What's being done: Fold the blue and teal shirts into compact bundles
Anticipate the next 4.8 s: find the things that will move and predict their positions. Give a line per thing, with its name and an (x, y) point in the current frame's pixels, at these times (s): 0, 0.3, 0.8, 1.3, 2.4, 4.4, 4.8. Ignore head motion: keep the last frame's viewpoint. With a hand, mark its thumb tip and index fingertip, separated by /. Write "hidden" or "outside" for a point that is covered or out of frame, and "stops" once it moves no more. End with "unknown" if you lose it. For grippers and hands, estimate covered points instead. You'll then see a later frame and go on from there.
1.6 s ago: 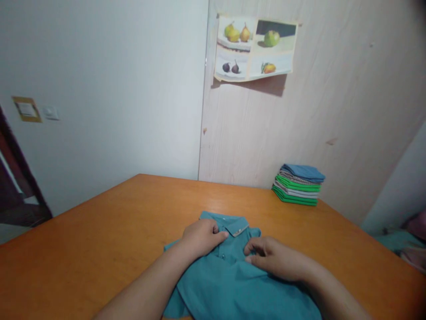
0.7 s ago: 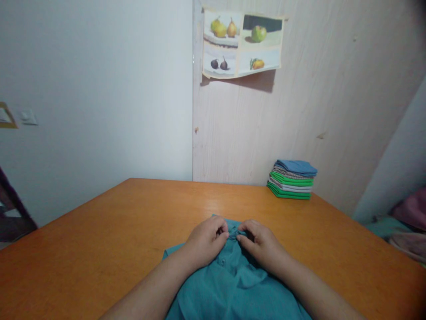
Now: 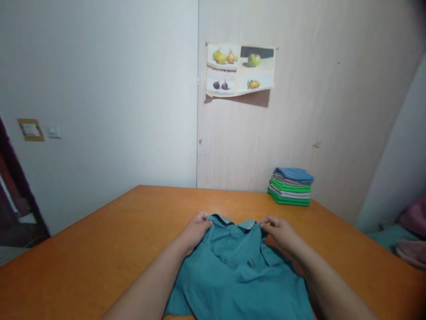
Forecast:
teal polo shirt: (237, 274) (236, 265) (231, 245) (223, 277) (223, 227) (231, 266) (229, 264)
left hand: (214, 224)/(212, 225) (212, 216)/(209, 212) (171, 192)/(170, 194) (152, 198)/(160, 198) (169, 238)/(167, 243) (153, 212)/(151, 212) (160, 215)/(160, 217)
right hand: (262, 226)/(263, 230) (278, 203)/(277, 205) (311, 186)/(310, 187) (334, 178)/(328, 180) (274, 255)/(279, 261) (302, 219)/(305, 212) (239, 227)/(238, 221)

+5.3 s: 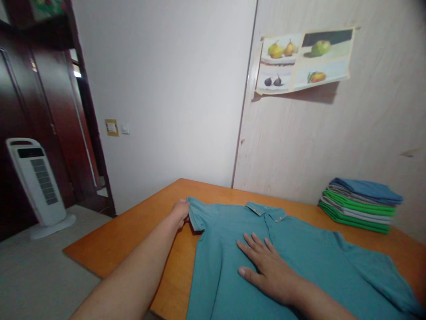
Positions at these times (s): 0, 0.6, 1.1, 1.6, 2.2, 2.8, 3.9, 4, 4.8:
teal polo shirt: (273, 267) (275, 267) (278, 268) (283, 270) (277, 282) hidden (275, 276) (275, 275) (271, 259)
left hand: (196, 202)/(195, 203) (224, 197)/(224, 200) (238, 227)/(235, 217) (252, 231)/(246, 222) (255, 238)/(246, 220) unknown
right hand: (242, 273)/(238, 244) (243, 273)/(238, 244) (241, 274)/(238, 243) (241, 276)/(236, 240) (356, 229)/(356, 234) unknown

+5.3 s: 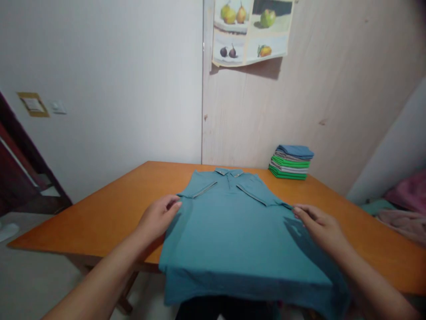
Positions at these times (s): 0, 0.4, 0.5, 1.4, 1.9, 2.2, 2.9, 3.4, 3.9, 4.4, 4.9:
teal polo shirt: (236, 231) (240, 242) (242, 245) (242, 262) (239, 288) (233, 237) (235, 202) (234, 197) (231, 202) stops
left hand: (181, 205)/(183, 202) (152, 258)/(154, 259) (155, 269)/(157, 270) (146, 292)/(156, 286) outside/(94, 318) (88, 258)/(95, 247) (176, 168)/(178, 168) (183, 168)/(187, 167) (219, 176)/(221, 175) (218, 178)/(216, 176) (203, 178)/(202, 178)
right hand: (296, 211)/(292, 210) (348, 281)/(341, 285) (352, 292)/(345, 297) (361, 316)/(358, 317) unknown

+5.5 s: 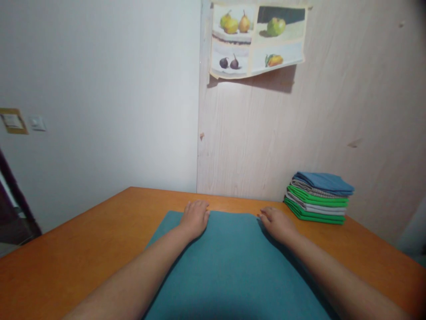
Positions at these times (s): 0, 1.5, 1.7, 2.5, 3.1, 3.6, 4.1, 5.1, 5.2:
teal polo shirt: (233, 265) (218, 269) (222, 271) (263, 295) outside outside (238, 236) outside outside
left hand: (209, 213)/(209, 207) outside outside (341, 220)/(350, 232) (225, 107)/(225, 108) (164, 153)/(164, 154) (134, 215)/(136, 215) outside/(112, 307) (124, 312)/(131, 292)
right hand: (260, 216)/(259, 211) outside outside outside/(312, 301) outside (381, 252)/(357, 242) (356, 271)/(325, 243) unknown

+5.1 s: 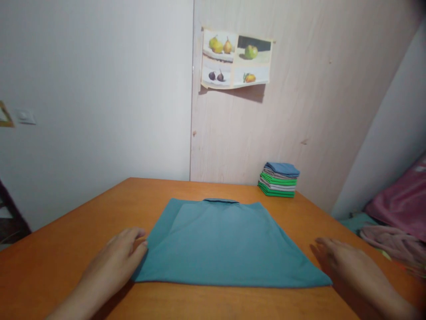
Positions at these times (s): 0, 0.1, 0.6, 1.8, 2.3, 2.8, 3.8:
teal polo shirt: (223, 240) (223, 240) (223, 240) (218, 248) (219, 253) (218, 248) (219, 218)
left hand: (148, 243)/(146, 240) (157, 236)/(157, 232) (192, 254)/(189, 232) (153, 272)/(157, 266) (138, 286)/(146, 288) (143, 251)/(141, 259) (175, 199)/(172, 203)

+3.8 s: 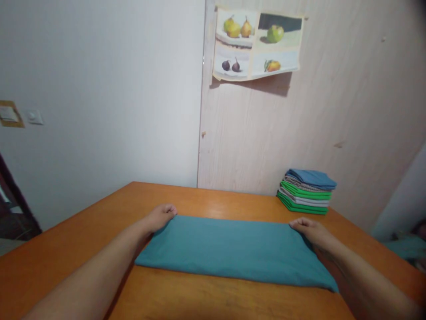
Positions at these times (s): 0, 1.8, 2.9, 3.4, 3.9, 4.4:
teal polo shirt: (234, 249) (240, 260) (240, 260) (240, 260) (240, 260) (260, 271)
left hand: (179, 213)/(174, 217) (222, 243)/(219, 222) (225, 247)/(221, 226) (203, 231)/(198, 217) (174, 220)/(174, 219) (164, 234)/(157, 239)

